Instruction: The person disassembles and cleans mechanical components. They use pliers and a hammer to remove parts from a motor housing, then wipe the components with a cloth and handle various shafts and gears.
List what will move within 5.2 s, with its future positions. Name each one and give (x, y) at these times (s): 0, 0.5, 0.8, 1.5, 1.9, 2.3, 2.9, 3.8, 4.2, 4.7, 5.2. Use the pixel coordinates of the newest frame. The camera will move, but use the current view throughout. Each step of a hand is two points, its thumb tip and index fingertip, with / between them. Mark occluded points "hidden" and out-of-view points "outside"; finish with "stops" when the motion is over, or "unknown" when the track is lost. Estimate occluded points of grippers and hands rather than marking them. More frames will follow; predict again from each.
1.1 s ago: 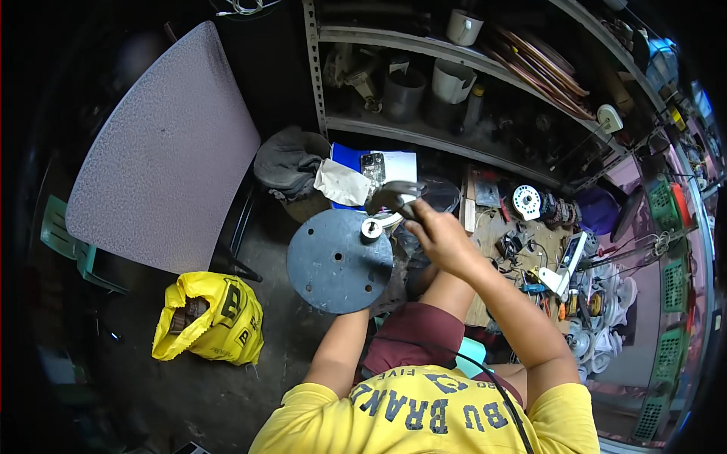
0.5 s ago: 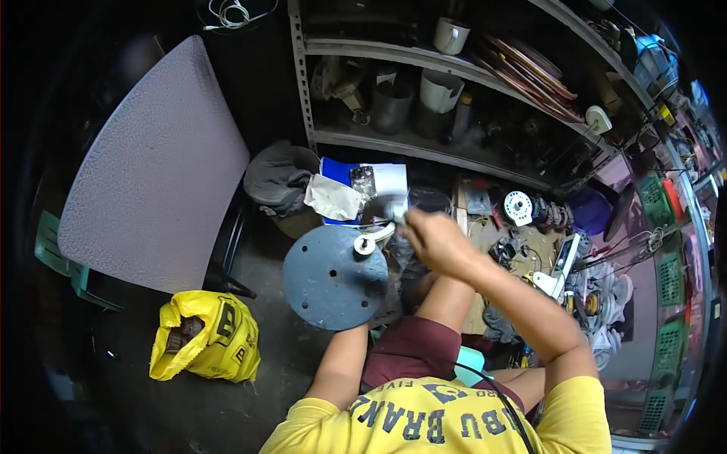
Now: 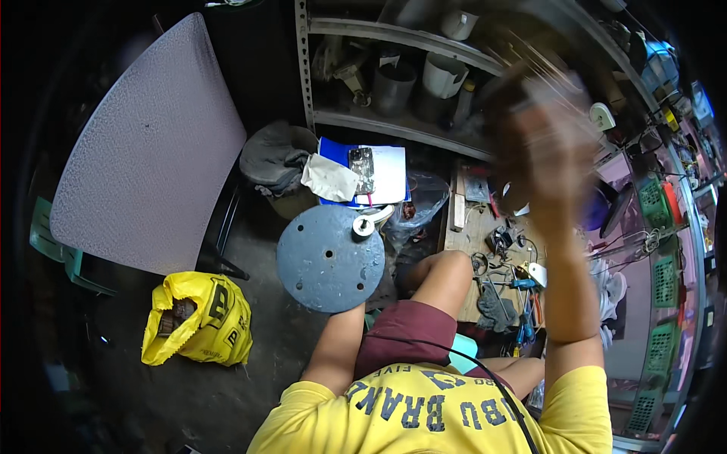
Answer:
claw hammer: (534, 102) (450, 144) (560, 100) (391, 193) (403, 210) (389, 190) (445, 150) (473, 171) (497, 155) (389, 220) (385, 213)
right hand: (470, 149)/(473, 130) (424, 190)/(431, 183) (472, 152)/(469, 134) (413, 211)/(418, 203) (419, 220)/(418, 208) (412, 217)/(418, 207) (426, 194)/(430, 182) (448, 203)/(448, 191) (443, 199)/(450, 185) (410, 224)/(413, 216) (399, 231)/(407, 222)

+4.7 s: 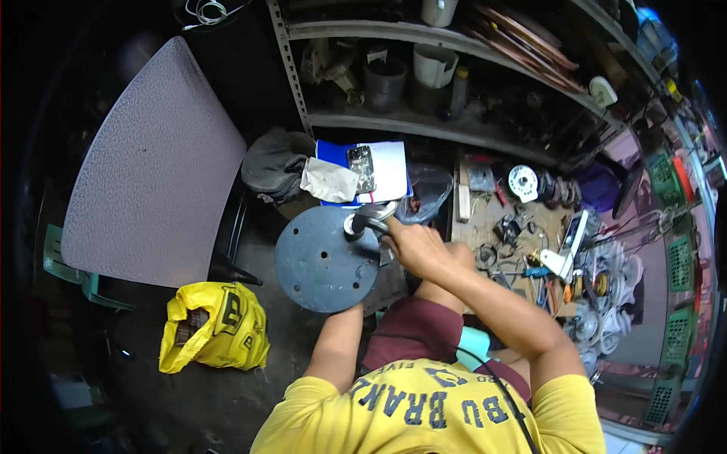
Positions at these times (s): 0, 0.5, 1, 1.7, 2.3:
claw hammer: (370, 221) (368, 214) (372, 200) (381, 206) (391, 197)
right hand: (392, 223)/(395, 214) (383, 231)/(391, 221) (378, 228)/(383, 219) (381, 227)/(386, 217) (390, 220)/(390, 211)

